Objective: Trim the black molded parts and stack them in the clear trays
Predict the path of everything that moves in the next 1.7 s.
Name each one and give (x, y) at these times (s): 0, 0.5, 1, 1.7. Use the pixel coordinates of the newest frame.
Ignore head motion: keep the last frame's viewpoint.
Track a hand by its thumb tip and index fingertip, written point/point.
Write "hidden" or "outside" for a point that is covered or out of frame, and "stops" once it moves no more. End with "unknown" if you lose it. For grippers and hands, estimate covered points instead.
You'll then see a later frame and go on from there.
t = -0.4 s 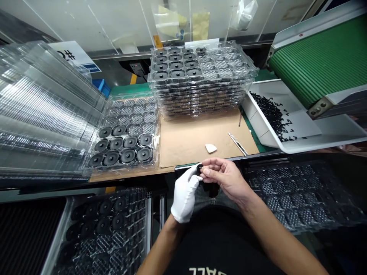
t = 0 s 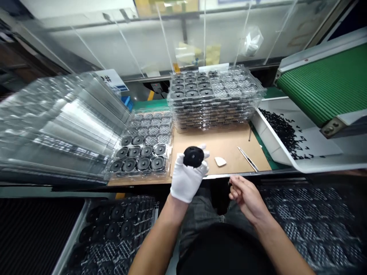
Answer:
black molded disc part: (193, 157) (187, 109) (161, 143) (173, 148)
left hand: (183, 151)/(201, 148) (157, 94)/(206, 93) (149, 137)/(170, 133) (186, 155)/(159, 126)
right hand: (232, 175)/(231, 182) (229, 182)/(229, 189) (238, 201)/(239, 204) (239, 202)/(243, 205)

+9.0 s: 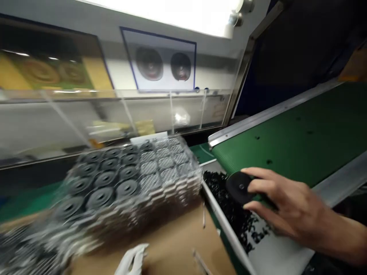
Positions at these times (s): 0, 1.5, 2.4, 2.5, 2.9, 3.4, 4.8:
black molded disc part: (241, 187) outside outside outside outside outside hidden
black molded disc part: (266, 199) outside stops
right hand: (250, 202)/(244, 186) outside unknown

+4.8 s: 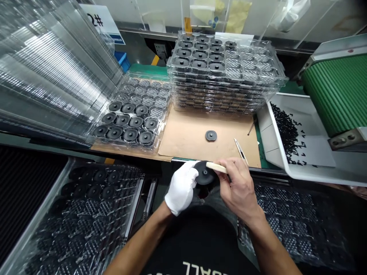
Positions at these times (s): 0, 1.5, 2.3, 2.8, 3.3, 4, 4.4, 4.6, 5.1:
black molded disc part: (204, 173) (198, 162) (198, 161) (193, 157) (196, 163) (202, 185) (199, 177) (194, 170) (195, 171)
cream wedge-shaped sponge: (216, 167) (213, 168) (200, 169) (214, 166) (212, 161) (204, 176) (212, 171) (207, 178) (204, 168)
left hand: (197, 168)/(205, 164) (189, 158)/(198, 156) (197, 168)/(197, 160) (192, 164)/(193, 160) (195, 169)/(196, 164) (196, 176)/(205, 175) (189, 172)/(197, 169) (186, 169)/(192, 167) (192, 171)/(194, 168)
right hand: (221, 170)/(214, 166) (219, 173)/(211, 169) (203, 175)/(197, 171) (216, 173)/(211, 165) (218, 170)/(210, 161) (213, 178)/(201, 174) (219, 176)/(210, 171) (212, 183)/(205, 179) (205, 175)/(201, 171)

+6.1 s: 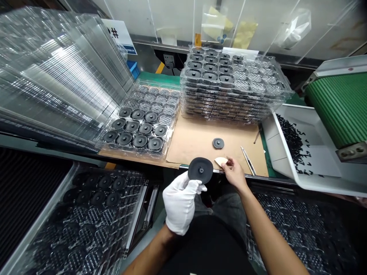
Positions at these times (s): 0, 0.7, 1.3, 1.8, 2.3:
black molded disc part: (201, 170) (206, 180) (206, 187) (208, 188) (204, 185)
left hand: (199, 177)/(199, 173) (205, 186)/(207, 187) (208, 195)/(206, 197) (208, 197)/(206, 193) (214, 191)/(200, 167)
right hand: (222, 162)/(226, 157) (225, 179)/(216, 170) (222, 191)/(216, 177) (222, 193)/(218, 177) (215, 192)/(213, 179)

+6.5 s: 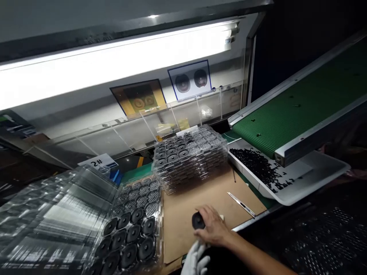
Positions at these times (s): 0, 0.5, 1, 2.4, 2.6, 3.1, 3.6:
black molded disc part: (198, 222) (192, 244) (194, 244) (211, 264) (208, 260) outside outside
cream wedge-shaped sponge: (221, 218) (218, 223) (216, 244) (215, 261) (219, 259) (220, 271) (225, 273)
left hand: (191, 237)/(195, 235) (190, 248)/(192, 241) (198, 257)/(201, 254) outside (204, 274)/(208, 274) outside/(212, 268) outside/(213, 274)
right hand: (198, 232)/(196, 209) (220, 226)/(218, 215) (218, 250)/(215, 240) (222, 260)/(215, 253) (224, 264)/(217, 254) (224, 273)/(219, 267) (232, 272)/(224, 271)

